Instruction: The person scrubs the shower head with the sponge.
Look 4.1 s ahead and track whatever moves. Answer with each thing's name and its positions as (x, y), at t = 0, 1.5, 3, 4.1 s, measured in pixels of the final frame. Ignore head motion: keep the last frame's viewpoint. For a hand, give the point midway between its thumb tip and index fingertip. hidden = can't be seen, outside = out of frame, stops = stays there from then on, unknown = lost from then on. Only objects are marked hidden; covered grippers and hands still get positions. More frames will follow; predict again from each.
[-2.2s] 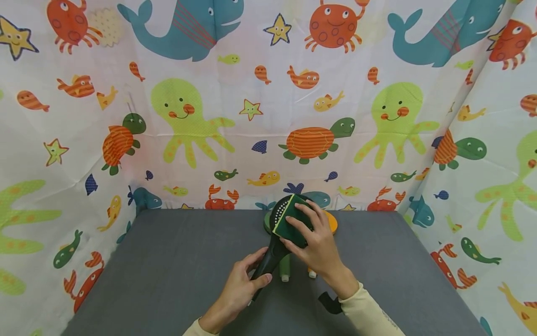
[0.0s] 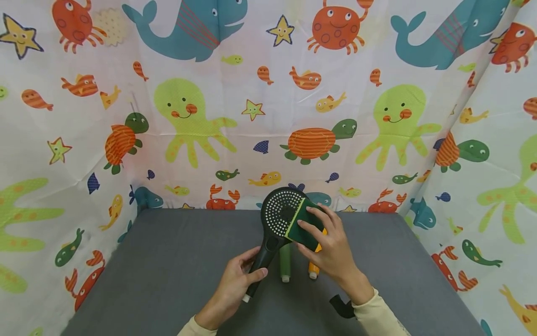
black shower head: (274, 237) (269, 235) (268, 225) (269, 225)
green and yellow sponge: (305, 224) (292, 232) (278, 256) (280, 251)
left hand: (267, 256) (266, 247) (264, 240) (266, 240)
right hand: (298, 232) (286, 240) (271, 267) (274, 261)

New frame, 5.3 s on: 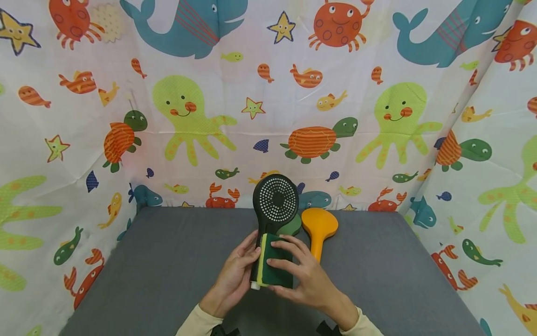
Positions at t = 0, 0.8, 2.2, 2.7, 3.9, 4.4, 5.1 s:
green and yellow sponge: (276, 260) (281, 249) (276, 263) stops
right hand: (269, 273) (275, 261) (270, 275) stops

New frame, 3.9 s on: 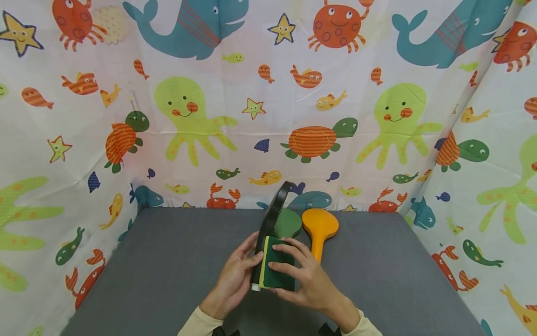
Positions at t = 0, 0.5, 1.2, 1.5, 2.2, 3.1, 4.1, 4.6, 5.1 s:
black shower head: (268, 226) (270, 227) (268, 226) (265, 225) (252, 224) (235, 229) (240, 235) (244, 235) (248, 236)
green and yellow sponge: (278, 263) (279, 260) (278, 262) (275, 268) (285, 267) (322, 254) (347, 250) (354, 251) (356, 256)
left hand: (264, 239) (265, 244) (264, 241) (262, 239) (251, 237) (235, 242) (240, 244) (244, 245) (250, 247)
right hand: (271, 276) (273, 272) (272, 273) (269, 281) (280, 279) (316, 262) (342, 253) (348, 251) (351, 252)

